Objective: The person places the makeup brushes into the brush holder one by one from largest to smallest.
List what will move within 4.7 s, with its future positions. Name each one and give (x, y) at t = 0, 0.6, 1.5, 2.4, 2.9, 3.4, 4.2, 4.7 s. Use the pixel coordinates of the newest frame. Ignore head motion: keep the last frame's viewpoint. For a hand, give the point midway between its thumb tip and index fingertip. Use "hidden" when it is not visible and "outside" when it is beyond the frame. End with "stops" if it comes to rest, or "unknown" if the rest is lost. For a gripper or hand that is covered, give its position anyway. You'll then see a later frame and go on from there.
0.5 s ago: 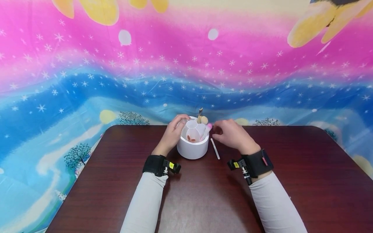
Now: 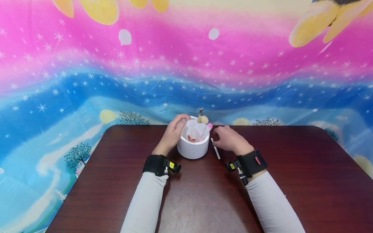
thin white makeup brush: (216, 149) (216, 149) (218, 147) (216, 143) (215, 139) (215, 133) (209, 128) (204, 130)
right hand: (216, 143) (215, 147) (219, 147) (219, 141) (217, 137) (214, 126) (207, 122) (202, 125)

